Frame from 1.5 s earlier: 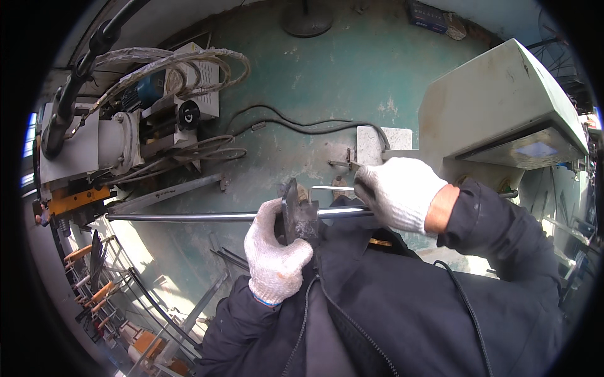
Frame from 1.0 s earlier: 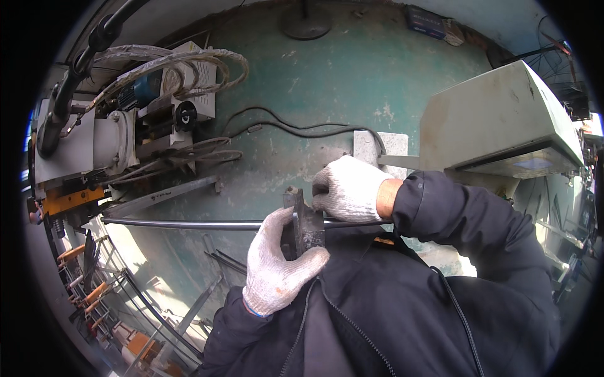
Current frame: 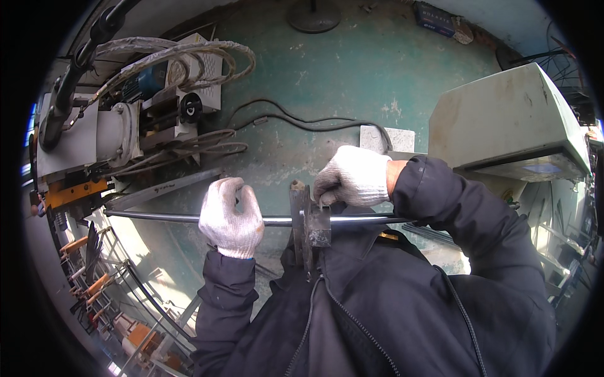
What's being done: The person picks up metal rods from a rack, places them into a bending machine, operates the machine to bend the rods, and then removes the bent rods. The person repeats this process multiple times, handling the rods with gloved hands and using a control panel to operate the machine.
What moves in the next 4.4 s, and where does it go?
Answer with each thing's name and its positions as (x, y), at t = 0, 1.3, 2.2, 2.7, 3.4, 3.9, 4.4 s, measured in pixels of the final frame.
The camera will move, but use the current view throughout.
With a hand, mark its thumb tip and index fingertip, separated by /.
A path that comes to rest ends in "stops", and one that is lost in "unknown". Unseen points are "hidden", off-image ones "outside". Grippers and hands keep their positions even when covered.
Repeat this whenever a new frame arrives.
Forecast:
left hand: (243, 188)/(241, 183) (191, 233)/(191, 227) (104, 265)/(104, 262) (124, 260)/(126, 256) (130, 282)/(134, 281) (106, 283)/(109, 282) (110, 288)/(113, 287)
right hand: (328, 201)/(323, 196) (270, 108)/(272, 102) unknown

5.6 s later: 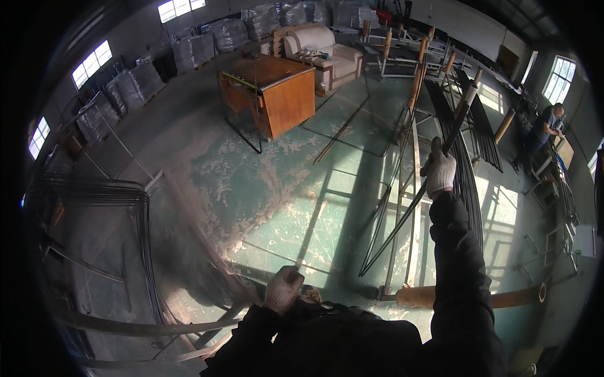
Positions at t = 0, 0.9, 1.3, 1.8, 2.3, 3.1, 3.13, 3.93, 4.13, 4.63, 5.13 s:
bunch of long bent black metal rods: (382, 212) (273, 121) (231, 105) (233, 74) (228, 72) (199, 68) (198, 69) (173, 70) (171, 67) (178, 61) (191, 50)
left hand: (302, 279)/(296, 270) (183, 62)/(179, 71) (141, 68)/(140, 71) (152, 72)/(153, 77) (172, 76)/(173, 76) (145, 72)/(146, 76) (144, 72)/(145, 76) (125, 78)/(125, 80) (127, 74)/(127, 75) (140, 61)/(140, 64) (172, 45)/(173, 46)
right hand: (437, 136)/(432, 159) (317, 132)/(333, 135) (370, 147)/(373, 153) (348, 79)/(342, 86) (339, 64)/(336, 73) (271, 62)/(270, 70) (266, 62)/(266, 70) (213, 59)/(213, 64) (208, 57)/(208, 62) (205, 55)/(204, 58) (212, 50)/(209, 55)

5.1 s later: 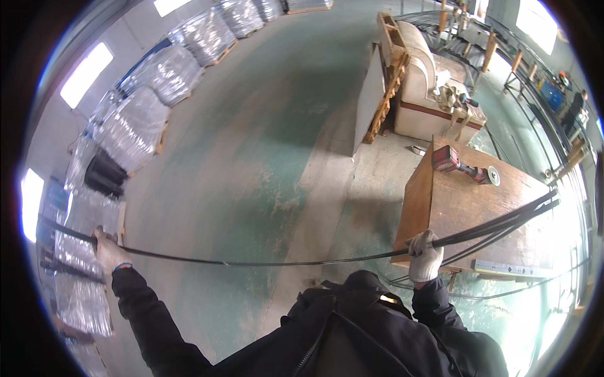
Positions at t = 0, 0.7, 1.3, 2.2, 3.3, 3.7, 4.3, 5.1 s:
bunch of long bent black metal rods: (260, 264) (315, 85) (350, 53) hidden (503, 281) (466, 329) outside outside
left hand: (97, 226)/(102, 226) (249, 20)/(251, 25) outside (307, 94)/(310, 94) (375, 177)/(376, 179) (428, 236)/(429, 239) (400, 358)/(400, 356) outside
right hand: (430, 229)/(422, 250) (413, 181)/(403, 195) (376, 115)/(370, 121) (388, 78)/(396, 84) (487, 270)/(476, 272) outside outside unknown

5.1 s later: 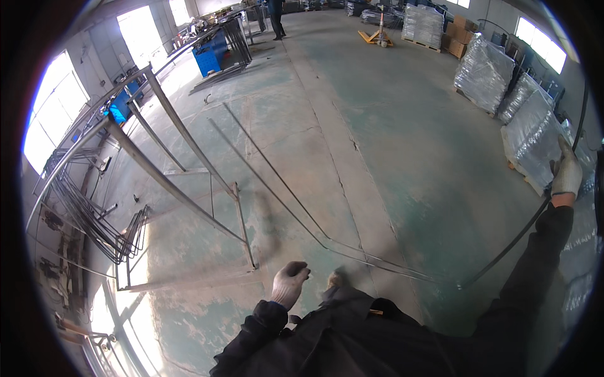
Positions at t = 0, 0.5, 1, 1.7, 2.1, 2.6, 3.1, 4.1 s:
bunch of long bent black metal rods: (344, 249) (356, 176) (306, 102) (223, 195) (161, 350) outside outside outside
left hand: (305, 271)/(305, 267) (332, 181)/(333, 182) (279, 166)/(280, 169) (245, 269)/(242, 270) (197, 338)/(190, 339) outside outside outside
right hand: (565, 139)/(561, 136) (489, 39)/(488, 38) (368, 68)/(373, 80) (228, 217)/(241, 229) (124, 319)/(142, 322) (98, 352)/(108, 352) (84, 352)/(91, 355) unknown

